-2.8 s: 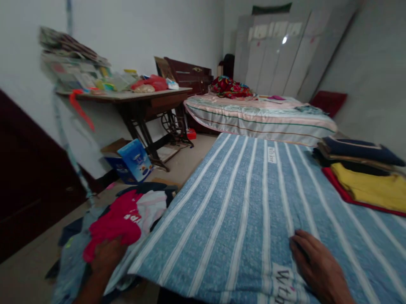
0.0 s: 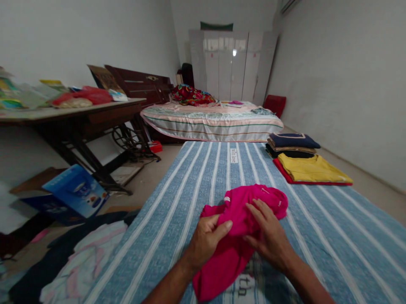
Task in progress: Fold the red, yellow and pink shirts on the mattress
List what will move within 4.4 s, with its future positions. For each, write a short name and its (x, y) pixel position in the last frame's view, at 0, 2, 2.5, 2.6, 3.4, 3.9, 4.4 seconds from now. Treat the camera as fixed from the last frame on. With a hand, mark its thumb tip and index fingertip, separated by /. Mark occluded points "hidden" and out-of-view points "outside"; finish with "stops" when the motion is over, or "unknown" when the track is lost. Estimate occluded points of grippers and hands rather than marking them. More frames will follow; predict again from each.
pink T-shirt: (238, 226) hidden (269, 242) (268, 240) (264, 240) (249, 219) (234, 226)

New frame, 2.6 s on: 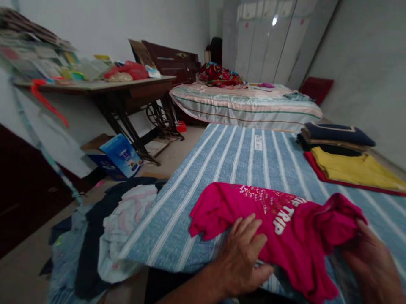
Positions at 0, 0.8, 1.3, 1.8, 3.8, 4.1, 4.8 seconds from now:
pink T-shirt: (285, 226) (282, 225) (270, 202) (255, 205) (266, 214) (266, 219) (269, 219)
left hand: (272, 270)/(267, 243) (299, 274)/(294, 264) (225, 171)/(225, 174) (232, 188)/(224, 179) (207, 191)/(201, 193) (207, 190)/(202, 184) (210, 189)/(206, 188)

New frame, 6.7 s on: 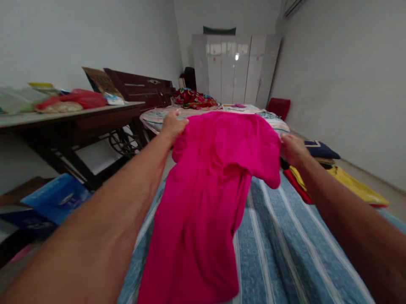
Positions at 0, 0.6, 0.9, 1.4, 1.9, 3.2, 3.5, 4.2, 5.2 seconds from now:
pink T-shirt: (209, 186) (208, 198) (206, 198) (209, 197) (222, 202) (234, 236) (232, 229) (233, 238) (231, 242)
left hand: (187, 121)/(180, 120) (163, 221)/(160, 216) (160, 226)/(156, 224) (159, 229)/(158, 223) (160, 227)/(158, 221) (126, 292)/(130, 264) (141, 296)/(135, 278) (133, 298)/(130, 282) (126, 288)/(122, 286)

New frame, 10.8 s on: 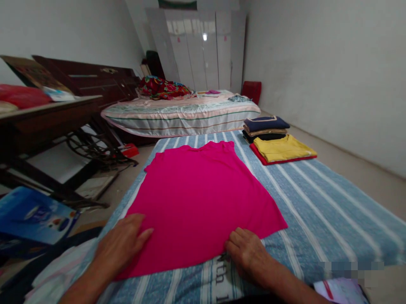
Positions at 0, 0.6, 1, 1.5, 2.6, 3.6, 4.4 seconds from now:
pink T-shirt: (195, 199) (195, 199) (191, 197) (193, 198) (188, 180) (192, 176) (198, 180)
left hand: (163, 225)/(160, 216) (224, 229)/(222, 208) (225, 230)/(223, 208) (226, 243)/(227, 213) (233, 174)/(227, 166) (233, 180)/(229, 167) (211, 146)/(216, 146)
right hand: (232, 249)/(229, 254) (276, 207)/(276, 209) (274, 206)/(278, 211) (284, 217)/(283, 214) (259, 189)/(258, 191) (243, 140)/(244, 143) (239, 146)/(239, 148)

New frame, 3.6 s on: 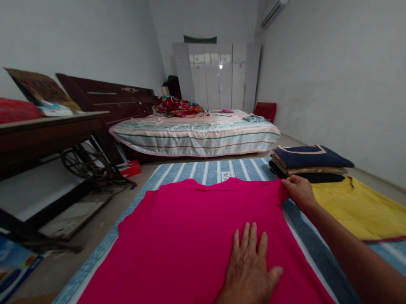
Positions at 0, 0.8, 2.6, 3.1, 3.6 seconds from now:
pink T-shirt: (200, 241) (209, 238) (196, 222) stops
left hand: (281, 275)/(266, 234) (231, 182)/(237, 182) (247, 191)/(244, 180) stops
right hand: (283, 181)/(286, 187) (276, 189)/(275, 192) (262, 188)/(259, 180) (264, 202)/(262, 203) (273, 194)/(272, 193)

